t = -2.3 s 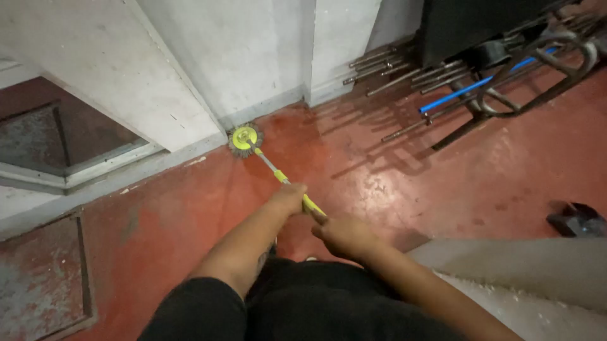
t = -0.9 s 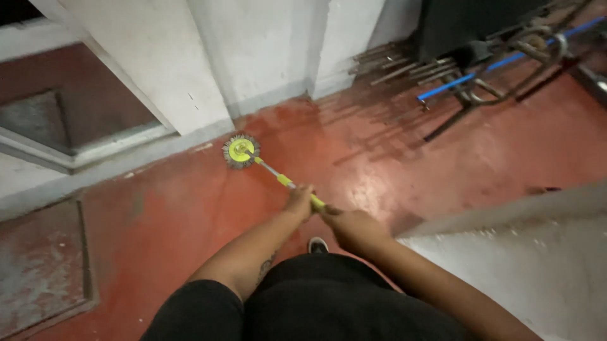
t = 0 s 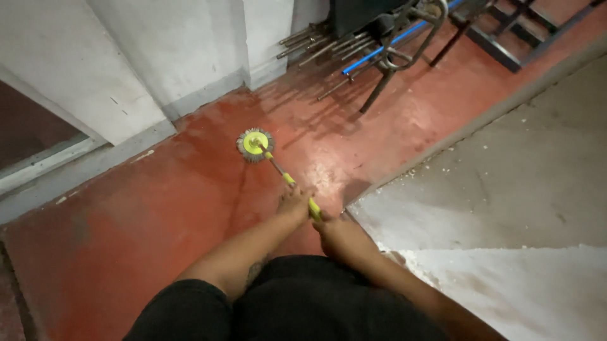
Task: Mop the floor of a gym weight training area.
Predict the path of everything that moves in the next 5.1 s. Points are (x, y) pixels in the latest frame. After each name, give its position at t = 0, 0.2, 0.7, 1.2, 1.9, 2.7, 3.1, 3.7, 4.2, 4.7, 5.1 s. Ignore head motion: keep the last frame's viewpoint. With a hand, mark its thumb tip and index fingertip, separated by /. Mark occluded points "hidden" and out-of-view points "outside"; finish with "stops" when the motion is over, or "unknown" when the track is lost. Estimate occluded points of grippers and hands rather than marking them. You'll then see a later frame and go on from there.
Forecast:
yellow-green spin mop: (287, 178) (301, 175) (405, 229) (376, 190) (322, 115) (415, 197) (397, 205) (350, 205) (426, 218) (367, 218) (348, 215)
left hand: (313, 208)/(315, 193) (327, 205)/(324, 190) (435, 278)/(433, 268) (400, 229)/(401, 227) (333, 154)/(332, 140) (414, 237)/(406, 228) (398, 228)/(395, 224) (350, 222)/(347, 216) (423, 248)/(417, 241) (370, 234)/(368, 231) (352, 225)/(347, 223)
right hand: (319, 232)/(319, 223) (347, 223)/(342, 219) (543, 331)/(522, 323) (430, 254)/(423, 243) (343, 155)/(342, 153) (520, 272)/(510, 245) (496, 265)/(487, 247) (467, 251)/(451, 241) (583, 299)/(591, 297) (522, 255)/(521, 262) (474, 242)/(471, 254)

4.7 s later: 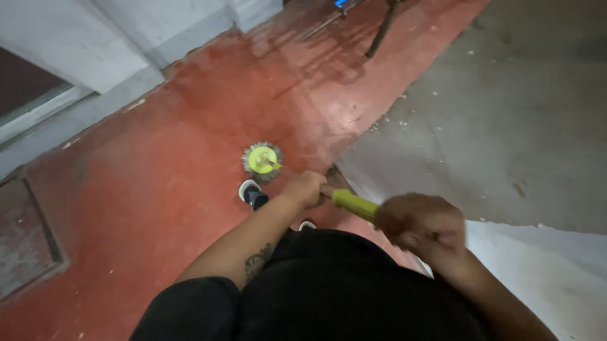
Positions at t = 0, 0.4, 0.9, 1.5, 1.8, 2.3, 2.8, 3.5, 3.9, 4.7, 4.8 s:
yellow-green spin mop: (292, 177) (279, 173) (297, 184) (156, 152) (135, 159) (92, 173) (112, 146) (104, 172) (92, 158) (100, 274) (106, 273)
left hand: (322, 194)/(322, 191) (307, 184)/(304, 181) (336, 198)/(339, 196) (207, 170)/(194, 149) (194, 167)/(191, 167) (166, 182)/(163, 183) (151, 172)/(158, 150) (162, 182)/(162, 179) (144, 172)/(145, 161) (180, 274)/(175, 271) (187, 271)/(182, 265)
right hand: (402, 234)/(409, 242) (376, 213)/(380, 226) (448, 234)/(452, 247) (201, 169)/(208, 178) (171, 181)/(167, 179) (81, 238)/(90, 240) (129, 200)/(137, 198) (127, 234)/(133, 228) (112, 208)/(119, 204) outside outside

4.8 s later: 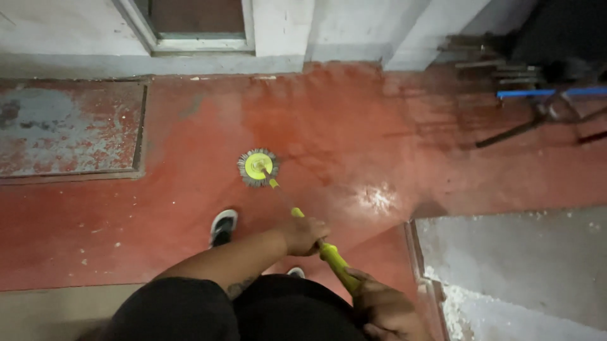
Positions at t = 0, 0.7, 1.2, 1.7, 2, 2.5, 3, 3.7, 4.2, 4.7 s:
yellow-green spin mop: (297, 213) (210, 114) (190, 141) (166, 88) (199, 123) (187, 132) (183, 125) (158, 130) (245, 170) (247, 192)
left hand: (322, 246)/(322, 239) (247, 148)/(249, 144) (240, 187)/(236, 182) (220, 119)/(222, 122) (236, 155)/(235, 150) (226, 170)/(225, 171) (231, 165)/(227, 162) (202, 166)/(202, 161) (290, 204)/(290, 199) (282, 207)/(282, 206)
right hand: (366, 326)/(376, 324) (217, 170)/(220, 170) (213, 198)/(226, 212) (175, 96)/(184, 107) (232, 167)/(230, 173) (222, 193)/(222, 173) (220, 163)/(226, 174) (194, 172)/(205, 180) (329, 238)/(329, 243) (373, 235)/(361, 240)

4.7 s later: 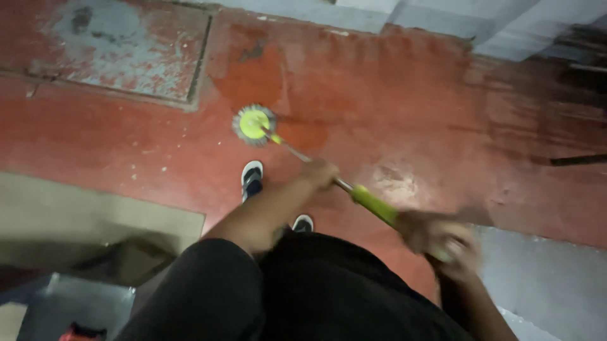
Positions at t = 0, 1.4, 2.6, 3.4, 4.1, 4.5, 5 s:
yellow-green spin mop: (306, 160) (237, 160) (187, 190) (181, 241) (322, 271) (372, 275) (352, 240)
left hand: (331, 181)/(331, 180) (264, 171)/(265, 170) (233, 190)/(231, 187) (242, 240)/(241, 236) (357, 261)/(353, 269) (390, 292)/(388, 287) (352, 244)/(352, 244)
right hand: (449, 247)/(428, 246) (315, 206)/(313, 198) (261, 226)/(260, 220) (284, 310)/(276, 305) outside outside outside

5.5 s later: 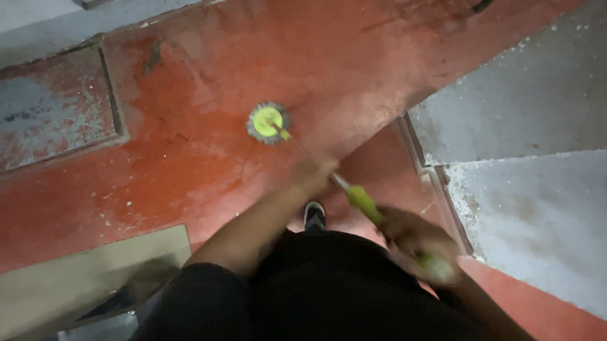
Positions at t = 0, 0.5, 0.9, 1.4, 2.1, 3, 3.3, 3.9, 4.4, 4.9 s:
yellow-green spin mop: (311, 158) (321, 153) (341, 158) (366, 144) (295, 169) (301, 204) (298, 207) (248, 292) (255, 308) (308, 299)
left hand: (333, 171)/(330, 176) (350, 174)/(341, 167) (355, 186)/(354, 180) (383, 169)/(383, 161) (350, 168)/(348, 170) (351, 212)/(349, 204) (350, 206)/(347, 200) (312, 271)/(305, 258) (312, 281)/(307, 267) (330, 266)/(331, 262)
right hand: (389, 249)/(397, 249) (392, 227)/(395, 223) (397, 253)/(405, 256) (442, 228)/(446, 233) (450, 197)/(452, 201) (508, 216)/(491, 205) (503, 231)/(484, 226) outside outside outside

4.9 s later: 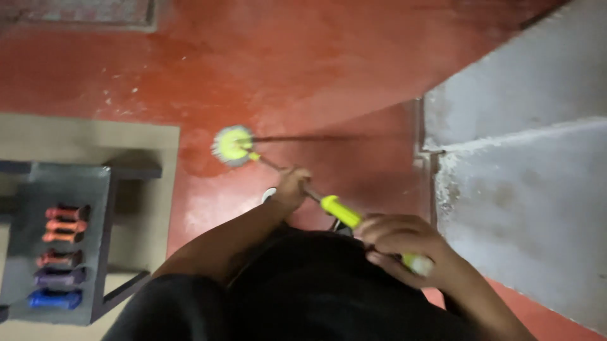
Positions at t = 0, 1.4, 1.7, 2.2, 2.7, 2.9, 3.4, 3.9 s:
yellow-green spin mop: (283, 170) (360, 171) (353, 166) (398, 184) (417, 178) (437, 204) (419, 148) (465, 213)
left hand: (307, 182)/(310, 178) (358, 183)/(361, 181) (358, 177)/(361, 175) (391, 194)/(399, 193) (427, 214)/(427, 201) (442, 243)/(439, 235) (404, 164)/(403, 168) (453, 248)/(452, 246)
right hand: (369, 255)/(381, 253) (453, 283)/(467, 282) (432, 266)/(445, 268) (496, 306)/(505, 307) (472, 278)/(487, 284) (505, 323)/(517, 331) (443, 228)/(458, 237) outside/(538, 338)

